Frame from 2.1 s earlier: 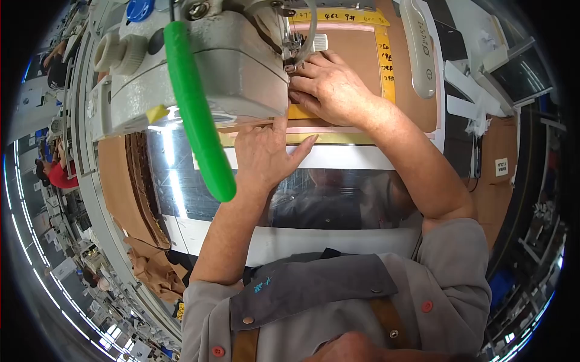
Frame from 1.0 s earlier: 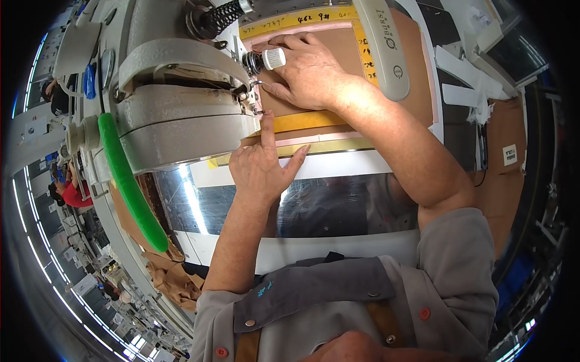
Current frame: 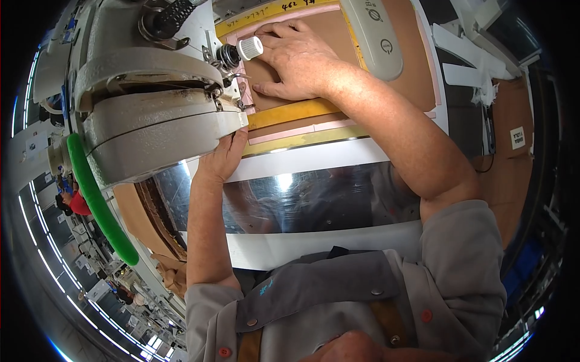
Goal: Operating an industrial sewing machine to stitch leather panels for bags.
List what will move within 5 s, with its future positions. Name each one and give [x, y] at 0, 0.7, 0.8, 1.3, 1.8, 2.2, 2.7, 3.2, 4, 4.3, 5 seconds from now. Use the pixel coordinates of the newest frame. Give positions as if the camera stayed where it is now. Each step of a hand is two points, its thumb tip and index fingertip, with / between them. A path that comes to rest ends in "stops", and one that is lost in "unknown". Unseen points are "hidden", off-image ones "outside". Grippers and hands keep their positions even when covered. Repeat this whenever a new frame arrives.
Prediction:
brown panel with labelled pocket: [322, 65] [322, 65] [321, 65] [321, 65] [320, 64] [322, 66] [322, 65] [325, 72] [318, 105] [317, 117] [314, 134]
left hand: [243, 126]/[235, 114] [289, 146]/[264, 111] [288, 143]/[259, 107] [292, 142]/[263, 107] [292, 141]/[263, 105] [279, 150]/[266, 115] [291, 144]/[263, 105] [293, 156]/[266, 115] [299, 191]/[276, 152] [300, 201]/[279, 161] [298, 206]/[283, 173]

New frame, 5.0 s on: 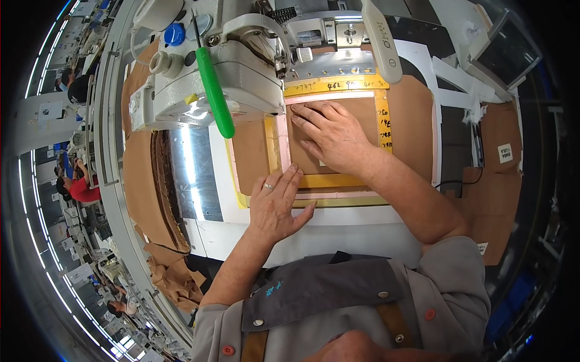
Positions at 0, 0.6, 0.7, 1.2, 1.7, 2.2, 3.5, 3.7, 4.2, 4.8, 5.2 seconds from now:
brown panel with labelled pocket: [330, 138] [335, 137] [336, 138] [333, 139] [329, 140] [321, 140] [282, 141] [280, 142] [265, 141] stops
left hand: [308, 201]/[300, 168] [323, 145]/[317, 112] [325, 146]/[318, 112] [330, 151]/[327, 120] [316, 141]/[304, 116] [306, 143]/[295, 119] [263, 142]/[250, 121] [264, 140]/[250, 121] [286, 143]/[283, 116] [283, 130]/[286, 117] [284, 132]/[288, 118]
right hand: [305, 142]/[297, 119] [347, 144]/[358, 111] [347, 144]/[358, 110] [344, 145]/[348, 107] [342, 141]/[343, 106] [337, 140]/[337, 107] [307, 138]/[311, 109] [299, 139]/[304, 111] [292, 148]/[291, 116] [296, 147]/[295, 118] unknown

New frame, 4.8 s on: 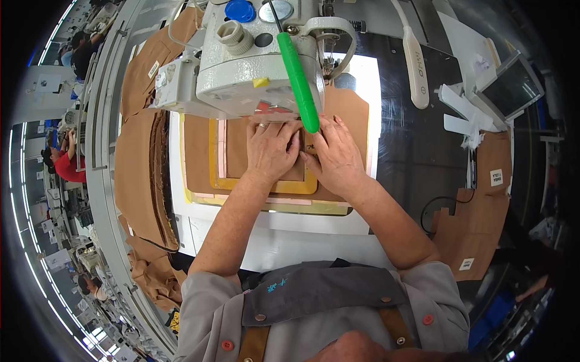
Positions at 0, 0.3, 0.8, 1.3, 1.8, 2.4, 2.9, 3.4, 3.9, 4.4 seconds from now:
brown panel with labelled pocket: [274, 148] [274, 148] [275, 149] [273, 149] [264, 152] [266, 148] [266, 144] [264, 134] [257, 122] [264, 117]
left hand: [294, 135]/[300, 123] [294, 137]/[300, 124] [292, 139]/[299, 118] [298, 140]/[301, 122] [297, 147]/[300, 123] [299, 151]/[305, 130] [300, 148]/[306, 125] stops

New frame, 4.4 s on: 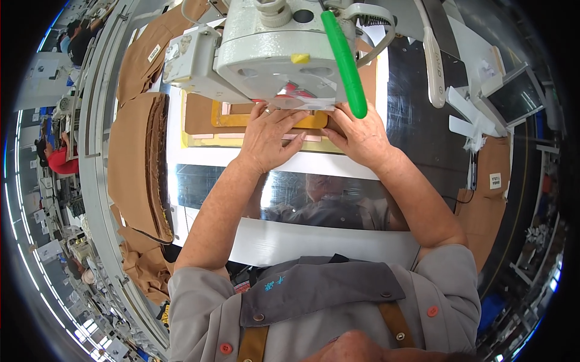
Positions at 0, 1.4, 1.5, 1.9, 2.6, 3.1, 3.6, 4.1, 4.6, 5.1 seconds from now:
brown panel with labelled pocket: [272, 105] [295, 97] [295, 97] [295, 97] [352, 79] [378, 115] [396, 193] [355, 196] [350, 195] [338, 192]
left hand: [303, 136]/[304, 115] [242, 188]/[219, 164] [241, 187]/[219, 163] [241, 187]/[220, 163] [245, 187]/[226, 164] [251, 189]/[235, 165] [335, 210]/[346, 173] [287, 216]/[289, 208] [310, 191]/[307, 189] [289, 191]/[286, 190]
right hand: [327, 132]/[327, 112] [364, 164]/[369, 142] [371, 170]/[378, 149] [406, 159]/[418, 139] [407, 126]/[418, 112] [414, 190]/[415, 186] [389, 273]/[387, 272] [406, 250]/[402, 240] [403, 249]/[405, 244] [433, 237]/[432, 236]

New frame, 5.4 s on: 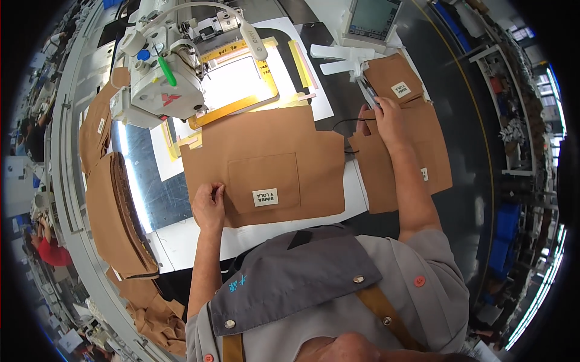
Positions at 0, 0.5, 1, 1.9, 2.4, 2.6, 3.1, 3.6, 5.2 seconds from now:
brown panel with labelled pocket: [263, 168] [263, 170] [259, 170] [259, 165] [261, 170] [261, 170] [257, 173] [208, 195] [279, 155]
metal thread snips: [368, 92] [369, 92] [257, 179] [241, 185] [278, 162] [334, 121] [355, 107] [365, 92] [346, 88]
left hand: [222, 187]/[218, 188] [223, 186]/[220, 187] [228, 186]/[224, 186] [233, 186]/[230, 186] [178, 223]/[179, 224] [166, 250]/[159, 243] [250, 205]/[233, 179] [185, 214]/[157, 215] [263, 163]/[268, 137]
right hand: [376, 104]/[376, 99] [379, 96]/[376, 89] [268, 176]/[265, 166] [248, 190]/[253, 182] [279, 166]/[285, 155] [332, 120]/[339, 113] [351, 114]/[360, 101] [364, 96]/[368, 87] [289, 169]/[279, 177]

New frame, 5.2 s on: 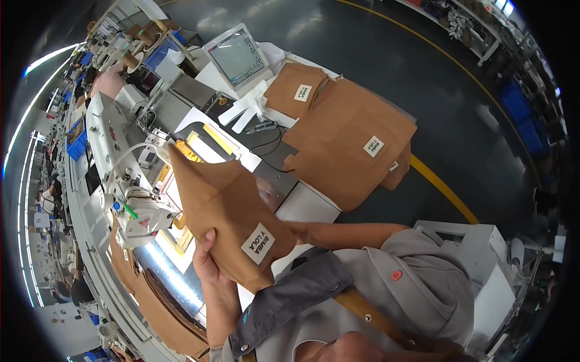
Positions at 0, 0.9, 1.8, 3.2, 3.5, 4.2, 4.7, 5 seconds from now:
brown panel with labelled pocket: [231, 217] [350, 150] [343, 137] stops
white backing strip: [243, 120] [243, 120] [243, 120] [247, 125] [247, 124] [221, 213] [215, 217] [217, 212]
left hand: [209, 233]/[211, 212] [318, 207]/[308, 193] [266, 215]/[261, 211] [235, 248]/[234, 246] [234, 247]/[233, 245] [214, 215]/[215, 211] [209, 225]/[197, 219] [228, 218]/[202, 209]
right hand: [255, 220]/[258, 228] [393, 105]/[395, 107] [315, 108]/[318, 104] [252, 121]/[254, 119] [252, 119]/[253, 119] [231, 212]/[223, 204] [233, 222]/[220, 198] [229, 213]/[217, 190]

